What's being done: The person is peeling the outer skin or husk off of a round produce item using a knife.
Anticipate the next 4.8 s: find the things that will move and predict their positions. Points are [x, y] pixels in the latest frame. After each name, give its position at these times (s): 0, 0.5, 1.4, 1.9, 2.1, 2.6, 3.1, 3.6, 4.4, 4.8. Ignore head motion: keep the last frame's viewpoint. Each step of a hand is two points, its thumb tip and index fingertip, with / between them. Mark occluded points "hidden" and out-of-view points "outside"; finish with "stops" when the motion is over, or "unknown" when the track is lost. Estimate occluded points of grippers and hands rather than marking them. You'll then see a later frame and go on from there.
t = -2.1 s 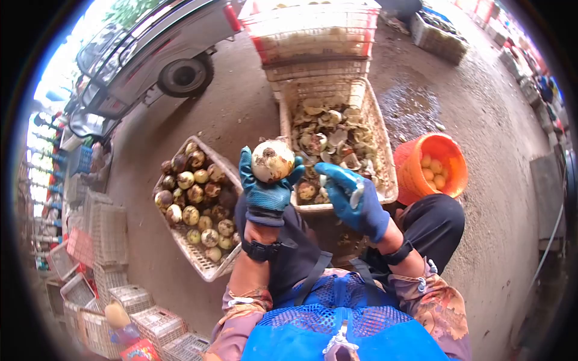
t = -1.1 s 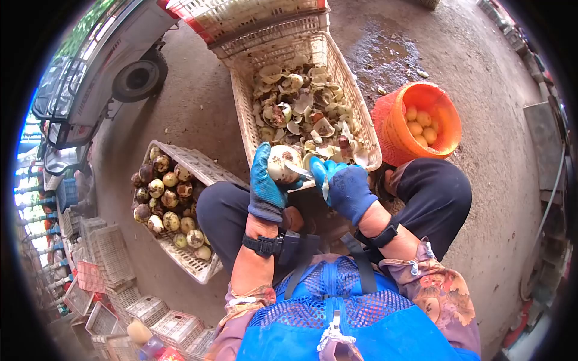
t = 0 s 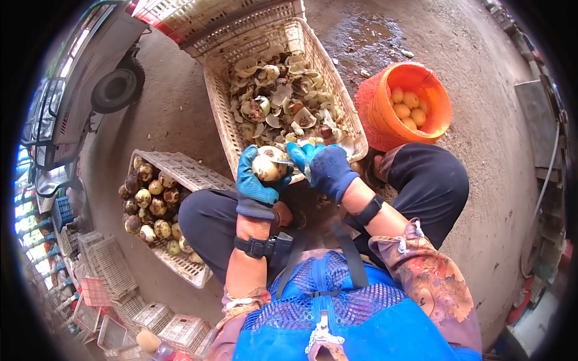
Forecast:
white onion: [269, 164] [271, 157] [270, 155] [285, 159] [278, 158] [294, 158] [275, 154] stops
curved paring knife: [291, 163] [291, 164] [298, 143] [320, 126] [333, 123] [315, 134] [291, 147] [285, 164] [294, 162] [292, 162]
left hand: [250, 147]/[263, 144] [253, 146]/[255, 139] [252, 144]/[262, 138] [277, 151]/[280, 142] [263, 153]/[271, 142] [309, 168]/[282, 127] [252, 144]/[267, 135] [248, 145]/[263, 137] [255, 148]/[261, 143] [252, 147]/[259, 142]
right hand: [306, 162]/[294, 147] [296, 171]/[292, 159] [292, 149]/[289, 144] [299, 136]/[301, 133] [315, 129]/[319, 126] [314, 139]/[292, 132] [295, 159]/[289, 132] [300, 168]/[293, 156] [297, 162]/[295, 151] [296, 164]/[295, 154]

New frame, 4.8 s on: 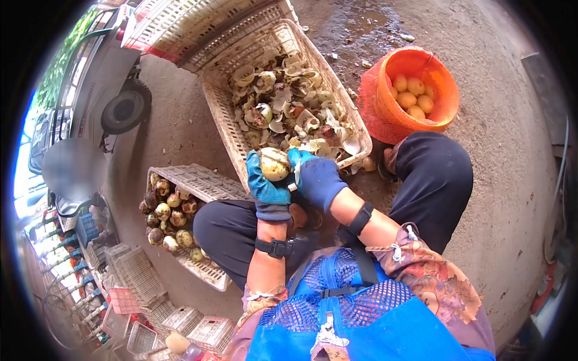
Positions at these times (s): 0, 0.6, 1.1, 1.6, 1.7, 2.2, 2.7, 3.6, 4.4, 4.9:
white onion: [274, 164] [273, 161] [277, 164] [279, 160] [285, 158] [282, 156] [276, 156] [292, 159] [272, 166] [273, 165]
curved paring knife: [294, 168] [300, 141] [301, 149] [309, 136] [312, 133] [326, 130] [310, 143] [313, 135] [297, 167] [298, 161]
left hand: [253, 158]/[260, 152] [247, 158]/[260, 146] [264, 161]/[267, 149] [281, 163]/[272, 138] [293, 161]/[281, 138] [277, 164]/[273, 142] [258, 154]/[266, 142] [276, 157]/[293, 143] [255, 162]/[257, 142] [252, 159]/[269, 143]
right hand: [297, 169]/[296, 159] [302, 157]/[301, 150] [318, 156]/[316, 146] [297, 148]/[291, 137] [300, 142]/[291, 138] [317, 139]/[314, 129] [298, 158]/[288, 139] [307, 160]/[293, 133] [309, 170]/[300, 165] [304, 164]/[294, 154]

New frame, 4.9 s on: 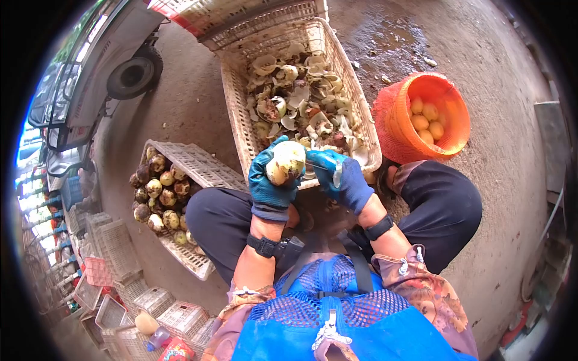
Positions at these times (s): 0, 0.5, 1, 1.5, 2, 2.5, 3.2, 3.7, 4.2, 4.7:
white onion: [285, 162] [277, 160] [285, 161] [289, 162] [302, 167] [293, 154] [291, 159] [293, 158] [306, 165] [303, 150]
curved paring knife: [312, 163] [310, 165] [316, 161] [330, 138] [329, 149] [326, 148] [314, 166] [326, 139] [327, 150] [329, 148]
left hand: [266, 152]/[285, 139] [259, 155]/[269, 139] [269, 156]/[278, 143] [273, 158]/[281, 141] [294, 157]/[292, 134] [280, 155]/[282, 138] [276, 157]/[281, 147] [282, 155]/[289, 143] [301, 155]/[303, 141] [290, 153]/[302, 140]
right hand: [316, 167]/[308, 155] [318, 173]/[315, 154] [327, 165]/[324, 144] [327, 148]/[327, 144] [318, 164]/[307, 147] [321, 166]/[323, 133] [329, 172]/[316, 147] [327, 153]/[321, 134] [313, 164]/[308, 140] [320, 164]/[318, 132]

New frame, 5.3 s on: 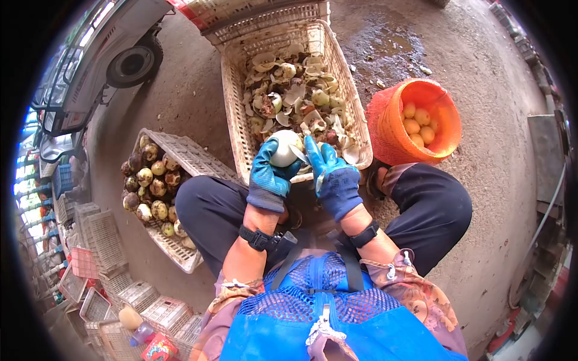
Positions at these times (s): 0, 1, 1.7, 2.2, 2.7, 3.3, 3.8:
white onion: [284, 149] [287, 145] [302, 156] [303, 146] [312, 155] [296, 159] [304, 177]
curved paring knife: [303, 158] [311, 150] [322, 139] [358, 141] [345, 163] [379, 146] [335, 158]
left hand: [272, 146]/[275, 139] [283, 145]/[286, 129] [307, 164]/[295, 133] [282, 138]/[309, 139] [291, 135]/[317, 138] [265, 144]/[297, 133] [276, 154]/[313, 143]
right hand: [320, 167]/[310, 138] [327, 161]/[309, 135] [323, 150]/[320, 130] [345, 144]/[339, 132] [331, 164]/[329, 144] [363, 141]/[355, 128] [326, 175]/[319, 156]

